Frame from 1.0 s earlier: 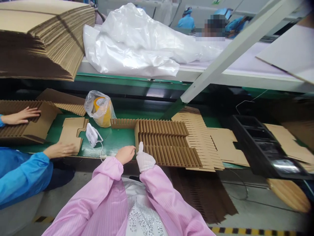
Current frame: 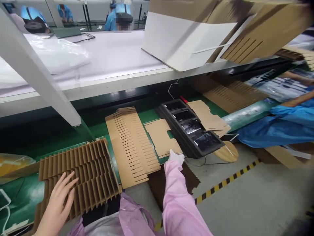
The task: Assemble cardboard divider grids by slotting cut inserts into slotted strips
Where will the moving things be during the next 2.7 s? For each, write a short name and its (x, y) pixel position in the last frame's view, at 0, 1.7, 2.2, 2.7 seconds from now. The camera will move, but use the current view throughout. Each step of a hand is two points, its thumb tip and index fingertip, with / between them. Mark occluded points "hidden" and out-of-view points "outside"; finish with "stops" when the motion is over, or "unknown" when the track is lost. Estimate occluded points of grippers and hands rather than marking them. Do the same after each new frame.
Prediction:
cardboard divider grid: (78, 178) hidden (71, 191) (66, 192)
notched cardboard insert: hidden (87, 162) (81, 175) (71, 172)

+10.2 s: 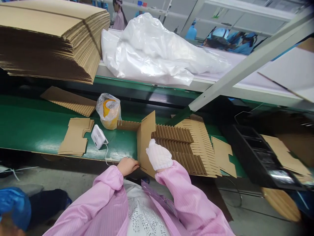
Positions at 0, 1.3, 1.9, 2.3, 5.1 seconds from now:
cardboard divider grid: (173, 147) (167, 149) (165, 147) (164, 146) (160, 148)
notched cardboard insert: (223, 155) (223, 155) (223, 155) (223, 155) (182, 138)
left hand: (139, 166)/(137, 167) (138, 167)/(137, 168) (137, 168)/(135, 168) (137, 162)/(136, 161) (151, 154)/(152, 147)
right hand: (149, 148)/(152, 142) (143, 145)/(144, 144) unknown

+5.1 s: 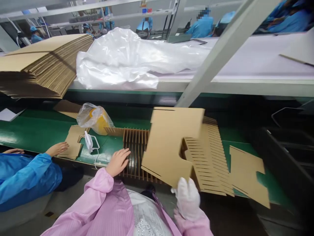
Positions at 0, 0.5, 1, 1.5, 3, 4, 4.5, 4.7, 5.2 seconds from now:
cardboard divider grid: (139, 154) (142, 153) (137, 153) (135, 153) (145, 153) hidden hidden hidden (151, 154)
notched cardboard insert: (168, 144) (119, 146) (115, 147) (115, 148) (119, 145) hidden hidden hidden hidden
notched cardboard insert: (246, 174) (246, 174) (246, 174) (246, 174) (246, 174) hidden hidden hidden (142, 147)
left hand: (127, 160)/(131, 153) (111, 171)/(112, 171) (111, 171)/(112, 173) (111, 171)/(111, 175) (123, 145)/(122, 144) unknown
right hand: (171, 175)/(167, 173) (122, 170)/(131, 166) (117, 169)/(125, 165) (116, 166)/(123, 163) (114, 170)/(119, 165) unknown

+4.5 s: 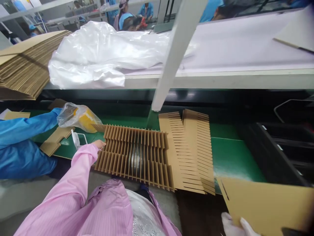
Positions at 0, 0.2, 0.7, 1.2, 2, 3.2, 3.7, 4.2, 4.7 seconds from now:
notched cardboard insert: hidden hidden (118, 145) (106, 146) (107, 142) (110, 144) (108, 143) (108, 144) (106, 150)

